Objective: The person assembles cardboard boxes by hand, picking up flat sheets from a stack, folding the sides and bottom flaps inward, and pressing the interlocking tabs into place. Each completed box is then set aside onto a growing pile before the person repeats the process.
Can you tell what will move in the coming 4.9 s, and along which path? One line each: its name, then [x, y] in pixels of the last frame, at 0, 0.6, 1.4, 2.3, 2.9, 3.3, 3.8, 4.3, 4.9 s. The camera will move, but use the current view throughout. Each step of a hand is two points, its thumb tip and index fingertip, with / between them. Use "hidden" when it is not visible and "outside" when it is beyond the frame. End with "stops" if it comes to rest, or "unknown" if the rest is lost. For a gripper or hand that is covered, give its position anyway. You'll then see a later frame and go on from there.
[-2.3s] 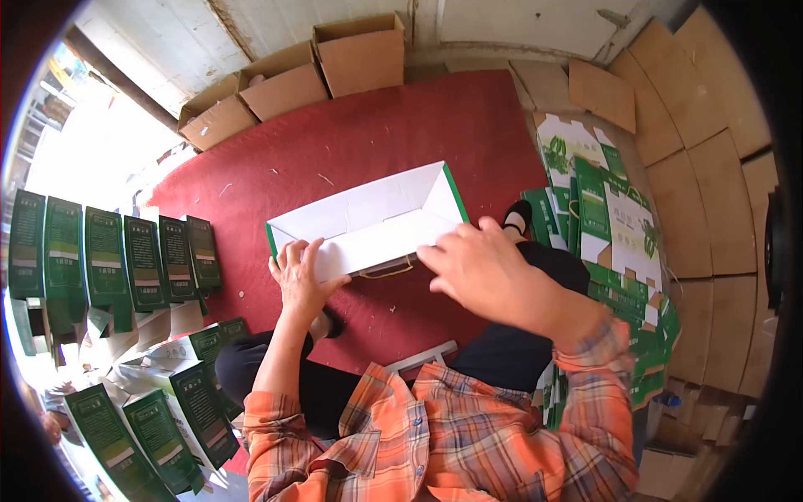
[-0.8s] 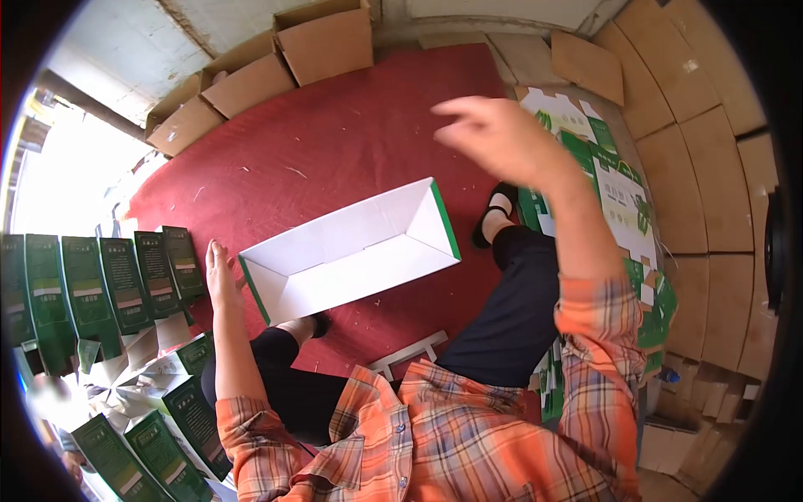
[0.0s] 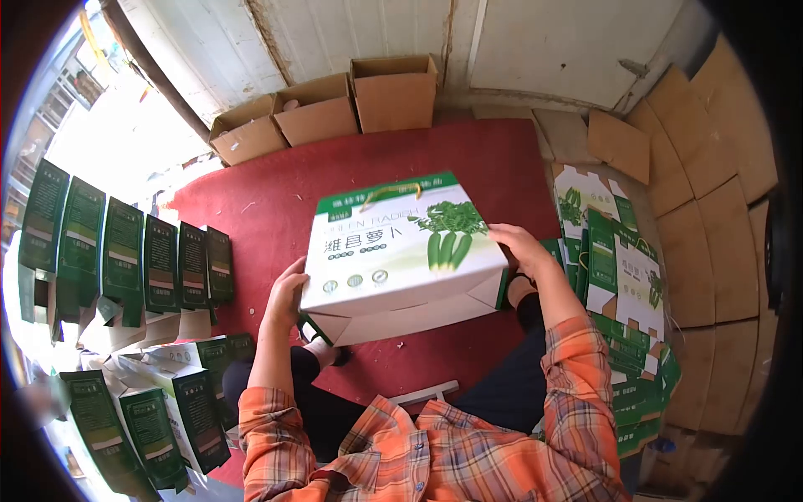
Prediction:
green and white cardboard gift box: [399, 257] [402, 274] [405, 298] stops
left hand: [305, 272]/[317, 256] [320, 291]/[322, 288] [345, 312]/[339, 296] [355, 298]/[348, 285] [375, 333]/[378, 289] [379, 327]/[381, 291] [376, 327]/[378, 290] [346, 296]/[317, 286] [336, 293]/[321, 281]
right hand: [491, 226]/[481, 228] [489, 280]/[484, 275] [480, 286]/[480, 274] [462, 294]/[466, 271] [450, 329]/[445, 281] [452, 319]/[443, 287] [443, 323]/[437, 280] [441, 320]/[438, 278] [470, 273]/[476, 261]

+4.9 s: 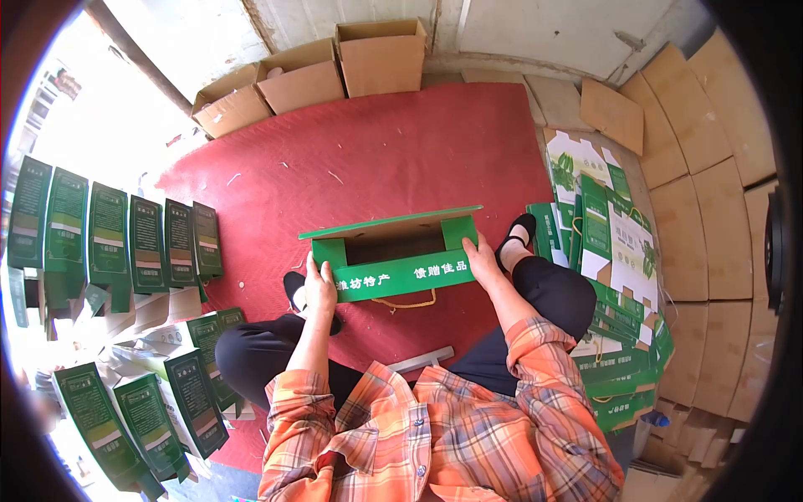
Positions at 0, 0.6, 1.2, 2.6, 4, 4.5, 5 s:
green and white cardboard gift box: [395, 257] [396, 249] [78, 202] hidden hidden hidden hidden
green and white cardboard gift box: [621, 246] [621, 246] [621, 246] [621, 246] [635, 237] [596, 183] [378, 227]
left hand: [325, 259]/[309, 247] [374, 291]/[366, 251] [43, 379]/[44, 350] unknown
right hand: [463, 233]/[469, 222] [473, 218]/[481, 207] [517, 200]/[516, 189] [558, 274]/[555, 274] [631, 248]/[631, 247] [679, 198]/[673, 195] [442, 257]/[453, 261]

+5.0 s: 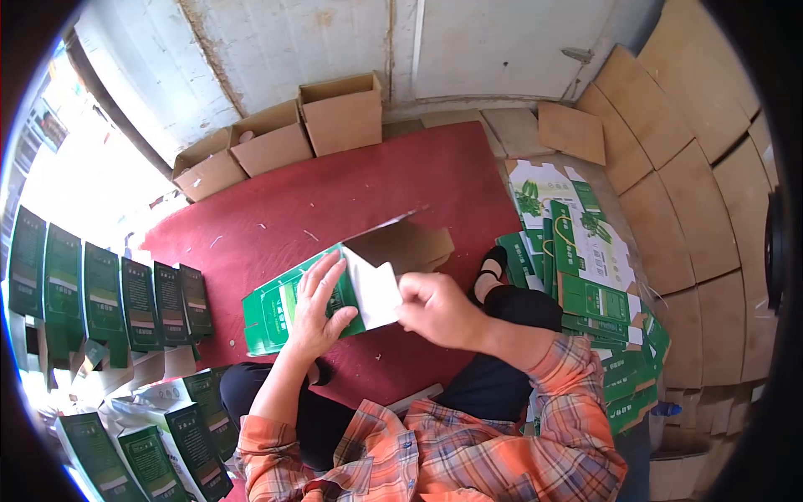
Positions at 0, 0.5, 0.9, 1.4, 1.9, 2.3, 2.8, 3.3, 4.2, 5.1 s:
green and white cardboard gift box: [345, 282] [339, 285] [342, 267] [354, 274] [353, 299] [345, 302] [344, 305] [349, 309] [346, 314] [344, 296]
left hand: [362, 310]/[342, 257] [306, 303]/[317, 310] [210, 292]/[250, 288] [247, 267]/[262, 294] [290, 311]/[282, 309] [321, 319]/[310, 289] [299, 305]/[273, 264] [310, 327]/[302, 316] [331, 342]/[313, 307] [305, 325]/[291, 295]
right hand: [399, 304]/[409, 306] [396, 317]/[388, 290] [432, 282]/[434, 281] [423, 304]/[425, 300] [415, 326]/[418, 328] [401, 333]/[404, 333] [402, 344]/[405, 330] [432, 265]/[437, 261] [411, 316]/[414, 293] [409, 291]/[406, 268]

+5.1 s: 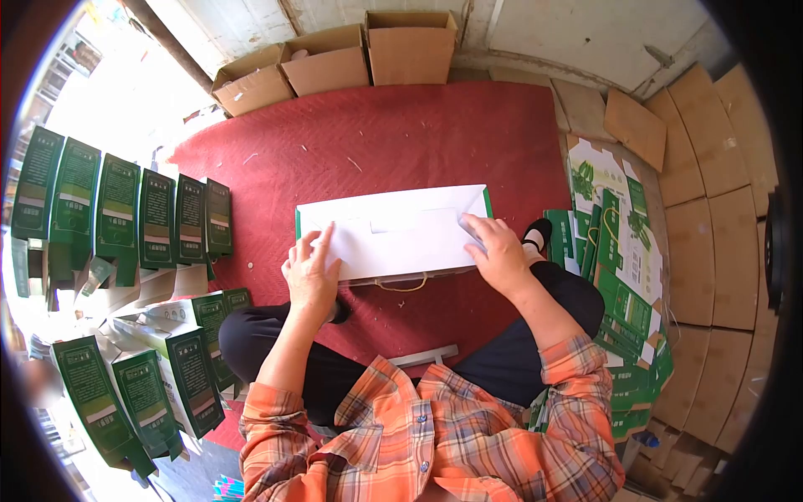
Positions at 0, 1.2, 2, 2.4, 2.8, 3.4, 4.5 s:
green and white cardboard gift box: [394, 236] [395, 238] [402, 205] [408, 248] [405, 239] stops
left hand: [338, 260]/[329, 225] [345, 265]/[329, 231] [272, 224]/[299, 221] [319, 243]/[328, 248] [336, 241]/[333, 232] [355, 242]/[343, 233] [375, 273]/[379, 233]
right hand: [463, 244]/[465, 218] [453, 254]/[454, 226] [519, 193]/[506, 195] [488, 232]/[484, 233] [482, 229]/[479, 211] [468, 227]/[471, 216] [458, 266]/[454, 230]

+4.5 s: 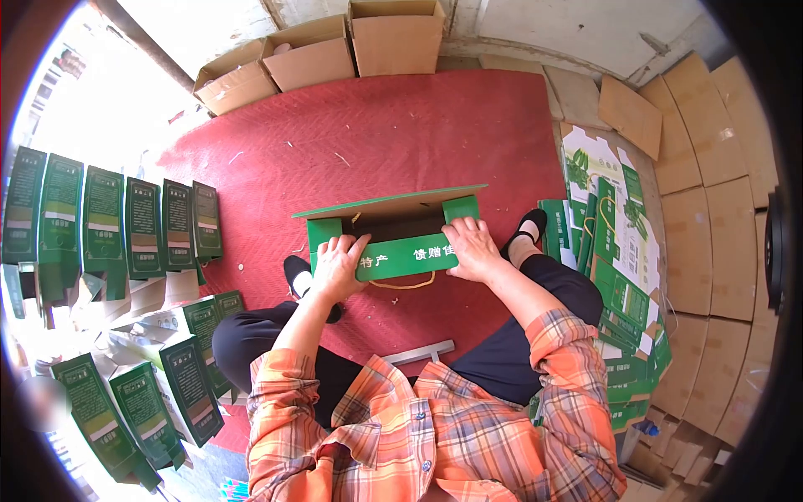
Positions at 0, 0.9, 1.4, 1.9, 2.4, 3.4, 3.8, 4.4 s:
green and white cardboard gift box: [394, 238] [382, 207] hidden hidden hidden hidden hidden hidden
green and white cardboard gift box: [627, 243] [627, 243] [627, 243] [627, 243] [627, 243] [627, 247] [652, 240] [487, 138]
left hand: [365, 274]/[367, 233] [362, 259]/[333, 216] unknown
right hand: [451, 263]/[446, 227] [478, 202]/[503, 157] [484, 192]/[495, 163] [480, 210]/[485, 189] [566, 214]/[566, 204] [608, 285]/[601, 288] [652, 243]/[648, 238] [607, 263]/[592, 233]

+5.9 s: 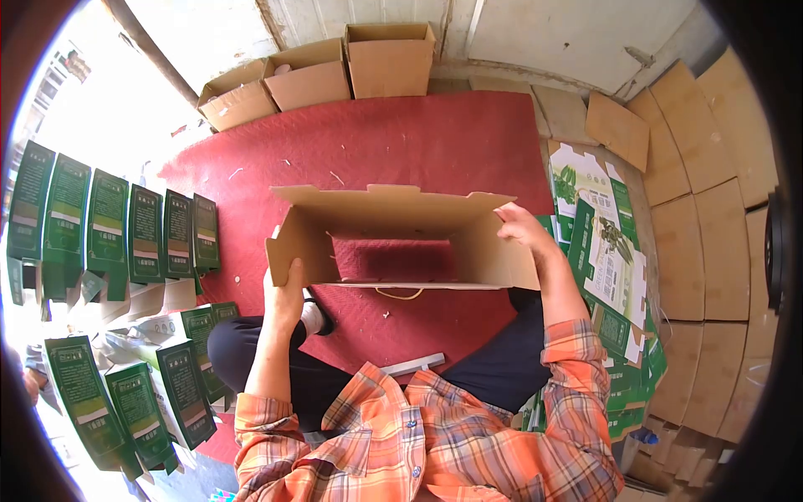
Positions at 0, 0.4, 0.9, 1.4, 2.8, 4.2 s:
green and white cardboard gift box: [399, 238] [392, 242] [404, 246] [401, 259] [390, 229] [397, 202]
left hand: [298, 258]/[288, 233] [295, 262]/[264, 230] [315, 232]/[304, 194] [351, 284]/[342, 246] [357, 272]/[352, 237] [265, 229]/[290, 220]
right hand: [503, 229]/[481, 202] [491, 223]/[492, 195] [517, 242]/[504, 195] [505, 229]/[501, 205] [443, 262]/[442, 215] [515, 204]/[506, 195]

